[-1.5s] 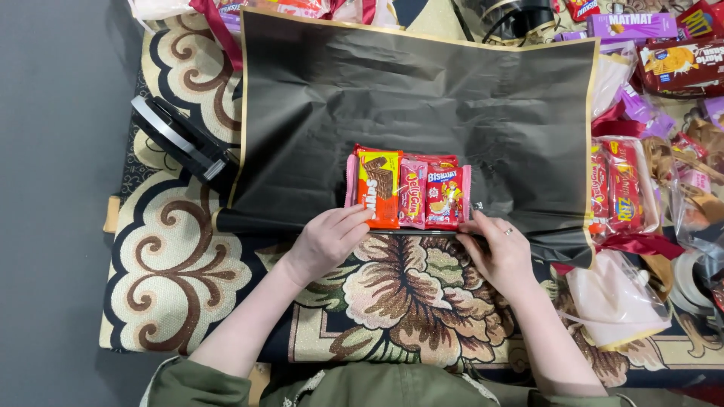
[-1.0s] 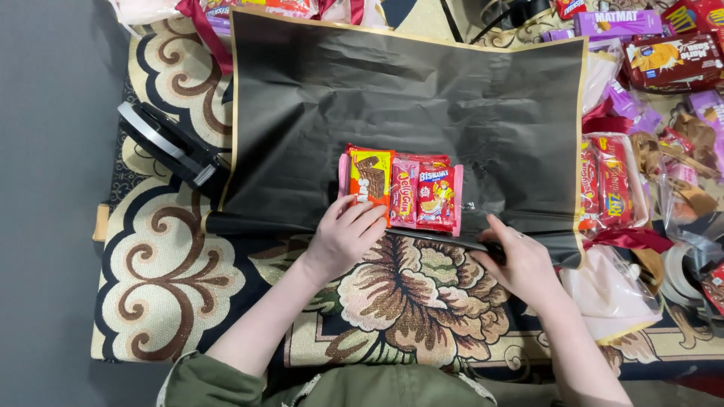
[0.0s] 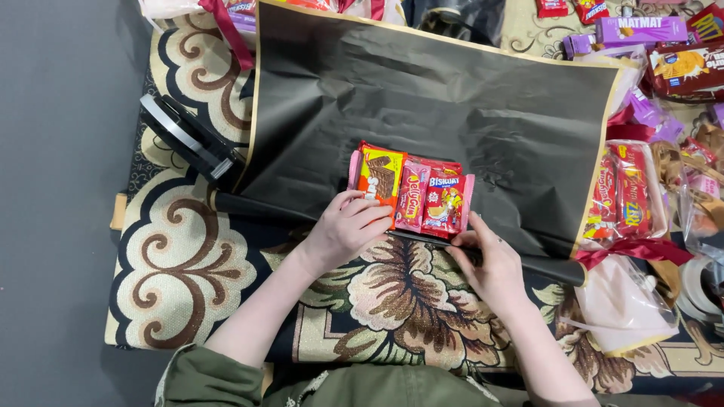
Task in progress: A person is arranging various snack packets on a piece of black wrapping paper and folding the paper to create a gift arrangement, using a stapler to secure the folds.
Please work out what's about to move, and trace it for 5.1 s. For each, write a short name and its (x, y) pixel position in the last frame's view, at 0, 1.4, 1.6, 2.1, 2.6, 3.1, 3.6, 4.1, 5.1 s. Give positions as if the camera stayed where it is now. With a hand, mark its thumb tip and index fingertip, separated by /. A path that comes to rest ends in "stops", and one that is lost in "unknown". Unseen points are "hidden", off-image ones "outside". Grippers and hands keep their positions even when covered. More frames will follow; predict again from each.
left hand: (391, 232)/(389, 219) (373, 224)/(373, 219) (373, 224)/(374, 218) (372, 224)/(374, 218) (370, 226)/(378, 212) (376, 227)/(378, 211) (375, 230)/(377, 212) (378, 228)/(377, 217) (192, 159)/(192, 162)
right hand: (452, 249)/(472, 214) (382, 241)/(389, 229) (387, 236)/(390, 231) (382, 234)/(385, 229) (380, 228)/(385, 223) (379, 229)/(386, 223) (385, 216)/(397, 208) (423, 244)/(427, 234) (461, 243)/(461, 232)

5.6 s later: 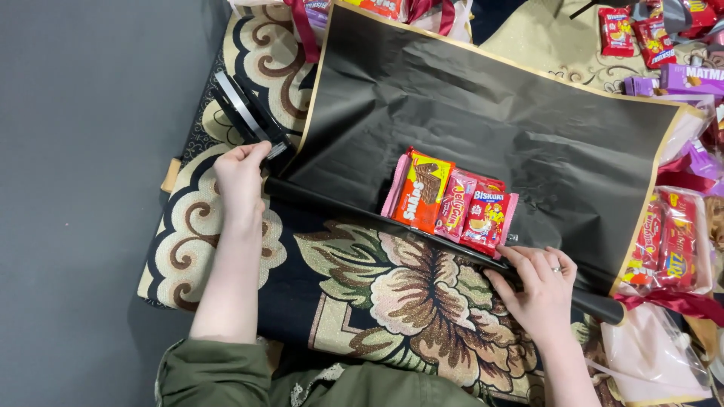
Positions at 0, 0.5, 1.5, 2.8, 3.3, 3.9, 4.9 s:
left hand: (268, 142)/(268, 151) (278, 158)/(276, 176) (393, 211)/(391, 216) (471, 272)/(476, 275) (471, 263)/(474, 265) (467, 257)/(471, 258) (472, 257)/(471, 241)
right hand: (487, 269)/(501, 249) (488, 267)/(500, 247) (496, 264)/(490, 251) (497, 262)/(499, 251) (485, 259)/(487, 251) (483, 251)/(483, 246) (483, 245)/(491, 240)

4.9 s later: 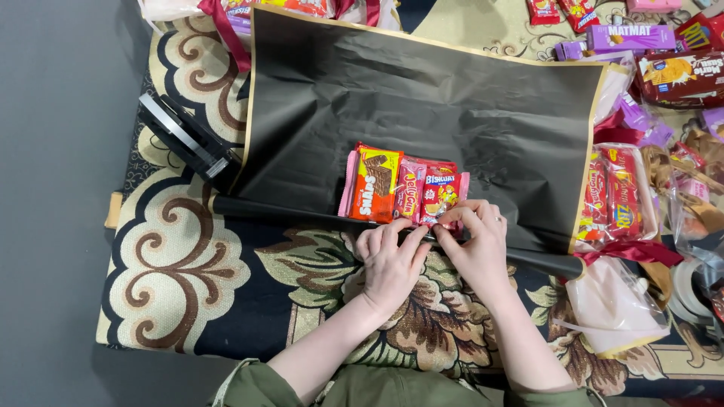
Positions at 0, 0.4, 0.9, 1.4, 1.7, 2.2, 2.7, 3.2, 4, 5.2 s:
black gold-edged wrapping paper: (416, 142) (416, 143) (412, 168) (410, 175) (403, 175) (409, 177) (407, 168) (512, 213) (409, 245) (365, 294)
bundle of red and orange snack packets: (404, 189) (408, 191) (404, 221) (398, 221) (398, 221) (398, 221) (412, 222) (468, 219) (408, 206) (375, 235)
ribbon-tied pink gift with red snacks: (614, 202) (614, 202) (614, 202) (614, 202) (614, 202) (614, 202) (614, 202) (614, 202) (614, 202) (599, 199)
left hand: (429, 243)/(425, 228) (376, 201)/(370, 182) (379, 223)/(358, 193) (382, 298)/(380, 281) (383, 281)/(370, 265) (384, 281)/(373, 267) (409, 258)/(385, 256) (461, 217)/(425, 206) (435, 166)/(416, 180) (392, 271)/(411, 185)
right hand: (438, 229)/(444, 224) (453, 220)/(451, 200) (452, 228)/(450, 217) (463, 107)/(477, 70) (494, 103)/(499, 88) (476, 108)/(479, 103) (537, 221)/(538, 216) (566, 260)/(569, 254) (368, 266)/(371, 268) (551, 229)/(555, 190)

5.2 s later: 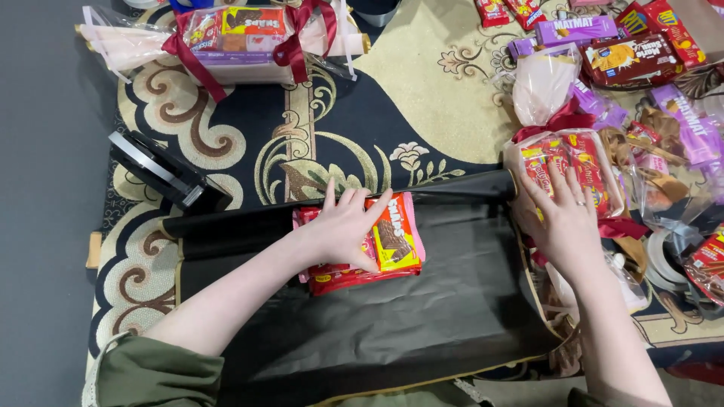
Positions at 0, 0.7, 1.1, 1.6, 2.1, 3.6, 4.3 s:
black gold-edged wrapping paper: (356, 300) (380, 280) (386, 285) (378, 294) (380, 273) (387, 272) (386, 270)
bundle of red and orange snack packets: (360, 241) (388, 215) (387, 223) stops
black tape dispenser: (169, 173) (169, 173) (169, 173) (169, 173) (169, 173) (161, 163) (154, 172)
ribbon-tied pink gift with red snacks: (565, 181) (591, 181) stops
left hand: (380, 273)/(389, 188) (415, 249)/(419, 189) (315, 306)/(303, 259) (270, 324)/(271, 275) (224, 323)/(219, 335) (214, 184)/(115, 163) (313, 237)/(298, 206)
right hand: (527, 215)/(525, 178) (506, 263)/(498, 224) (483, 366)/(432, 329) (473, 375)/(432, 347) (444, 283)/(456, 272) (429, 271)/(446, 232) (462, 217)/(468, 184)

